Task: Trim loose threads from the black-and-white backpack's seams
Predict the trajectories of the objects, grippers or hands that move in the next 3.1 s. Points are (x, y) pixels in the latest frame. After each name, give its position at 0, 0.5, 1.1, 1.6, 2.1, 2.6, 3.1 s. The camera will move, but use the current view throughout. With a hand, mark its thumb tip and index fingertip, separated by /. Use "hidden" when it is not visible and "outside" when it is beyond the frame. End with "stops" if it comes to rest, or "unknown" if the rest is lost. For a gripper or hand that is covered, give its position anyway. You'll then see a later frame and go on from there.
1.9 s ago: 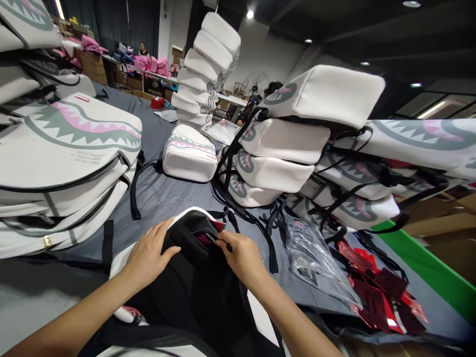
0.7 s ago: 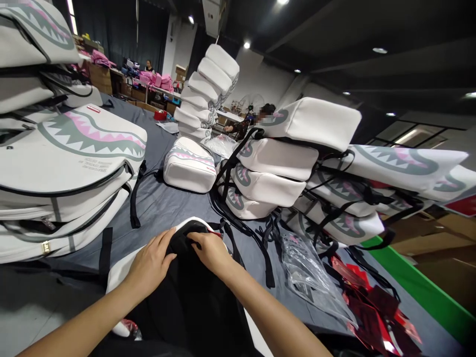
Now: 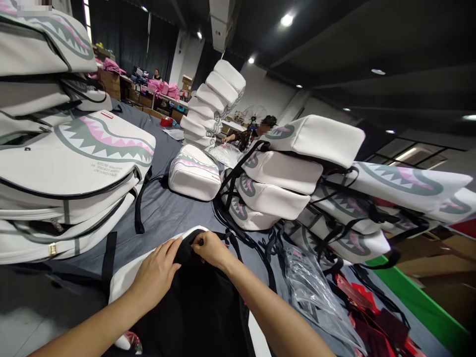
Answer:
black-and-white shark-print backpack: (192, 299) (191, 302) (192, 306) (194, 312) (203, 306) (203, 300) (207, 302)
left hand: (174, 260)/(182, 238) (174, 260)/(183, 238) (175, 263)/(181, 241) (171, 272)/(185, 249) (162, 283)/(173, 265) (155, 294)/(168, 278) (158, 289)/(169, 268)
right hand: (192, 247)/(194, 251) (192, 246)/(194, 251) (197, 257)/(187, 254) (198, 267)/(194, 269) (194, 271)/(188, 276) (207, 303)/(196, 307) (191, 280)/(186, 287)

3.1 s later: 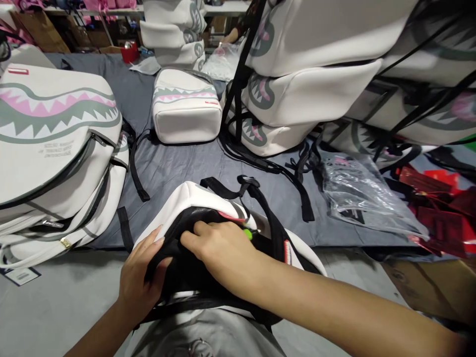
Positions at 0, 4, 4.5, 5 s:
black-and-white shark-print backpack: (219, 258) (176, 73) stops
black-and-white shark-print backpack: (54, 137) (206, 230) (205, 231) (188, 230)
green thread trimmer: (247, 234) (297, 301) (316, 283) (313, 272)
right hand: (195, 243)/(193, 250) (289, 241)/(277, 234) (263, 243)/(254, 235) (257, 247)/(266, 233)

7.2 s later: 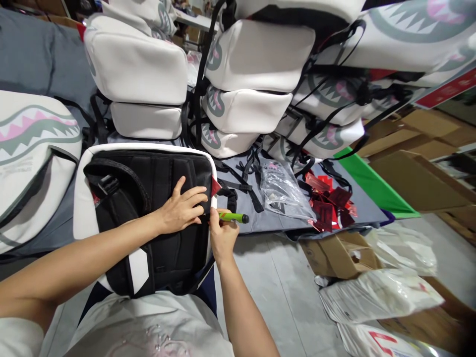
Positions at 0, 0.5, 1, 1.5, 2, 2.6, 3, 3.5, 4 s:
black-and-white shark-print backpack: (147, 218) (148, 218) (146, 219) (146, 220) (150, 229) (116, 321) (145, 293) (160, 270) (159, 264)
green thread trimmer: (234, 217) (233, 216) (233, 215) (230, 216) (233, 227) (188, 293) (178, 275) (189, 261) (197, 233)
left hand: (203, 217)/(199, 213) (203, 218)/(198, 212) (202, 217)/(198, 212) (202, 217)/(199, 212) (198, 210)/(191, 211) (157, 265)/(153, 259) (158, 216)/(165, 179) (162, 226)/(180, 176) (162, 219)/(180, 174)
right hand: (213, 208)/(210, 213) (214, 208)/(210, 213) (213, 207)/(209, 213) (213, 208)/(209, 213) (214, 218)/(214, 216) (163, 273)/(158, 248) (163, 253)/(153, 243) (174, 245)/(168, 232) (181, 224)/(184, 210)

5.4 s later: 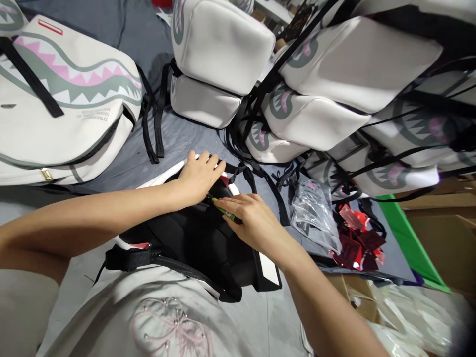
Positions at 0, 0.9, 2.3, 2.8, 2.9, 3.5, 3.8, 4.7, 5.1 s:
black-and-white shark-print backpack: (197, 233) (193, 232) (188, 226) (189, 226) (190, 224) (199, 230) (208, 232) (212, 228) (208, 224)
green thread trimmer: (225, 210) (223, 210) (221, 209) (220, 208) (219, 208) (220, 209) (211, 204) (211, 200) (207, 196)
left hand: (208, 186)/(222, 162) (208, 182)/(221, 164) (212, 183)/(223, 165) (208, 180)/(220, 164) (207, 180)/(220, 164) (189, 191)/(219, 154) (189, 187)/(221, 151) (187, 178)/(208, 148) (186, 177)/(208, 148)
right hand: (223, 213)/(210, 202) (221, 213)/(208, 207) (215, 205)/(210, 200) (214, 206)/(209, 199) (215, 205)/(210, 199) (214, 207)/(209, 199) (206, 203)/(203, 193) (205, 197)/(200, 188) (205, 198)/(197, 187)

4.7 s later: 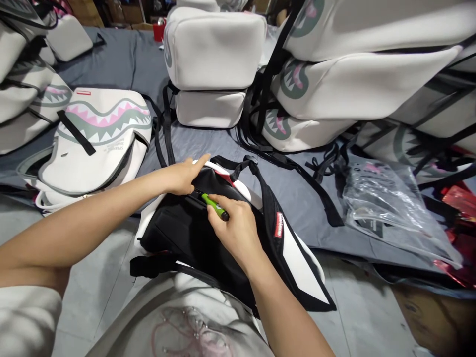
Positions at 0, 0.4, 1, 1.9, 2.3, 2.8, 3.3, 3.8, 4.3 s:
black-and-white shark-print backpack: (223, 236) (218, 232) (222, 237) (215, 232) (212, 231) (209, 230) (206, 230) (204, 237) (204, 239)

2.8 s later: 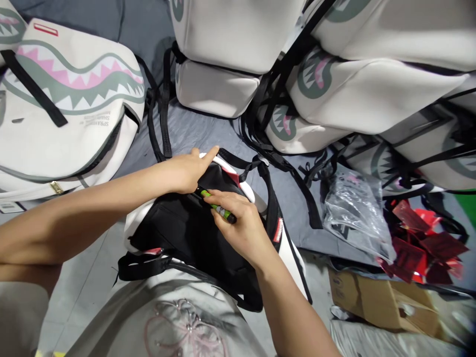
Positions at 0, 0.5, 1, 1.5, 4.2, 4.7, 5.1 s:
black-and-white shark-print backpack: (210, 233) (207, 234) (204, 242) (204, 244) (223, 211) (215, 239) (206, 255)
green thread trimmer: (218, 206) (216, 207) (216, 206) (214, 205) hidden (369, 239) hidden
small black-and-pink card: hidden hidden hidden hidden (340, 213) (326, 217) (226, 204)
left hand: (193, 184)/(216, 147) (191, 181)/(215, 148) (191, 183)/(215, 148) (191, 182)/(213, 150) (191, 170)/(207, 145) (202, 182)/(214, 148) (192, 196)/(188, 158)
right hand: (214, 209)/(200, 199) (213, 208)/(201, 198) (211, 209)/(202, 197) (209, 207)/(200, 196) (338, 207)/(334, 211) (338, 217)/(326, 216) (223, 203)/(216, 202)

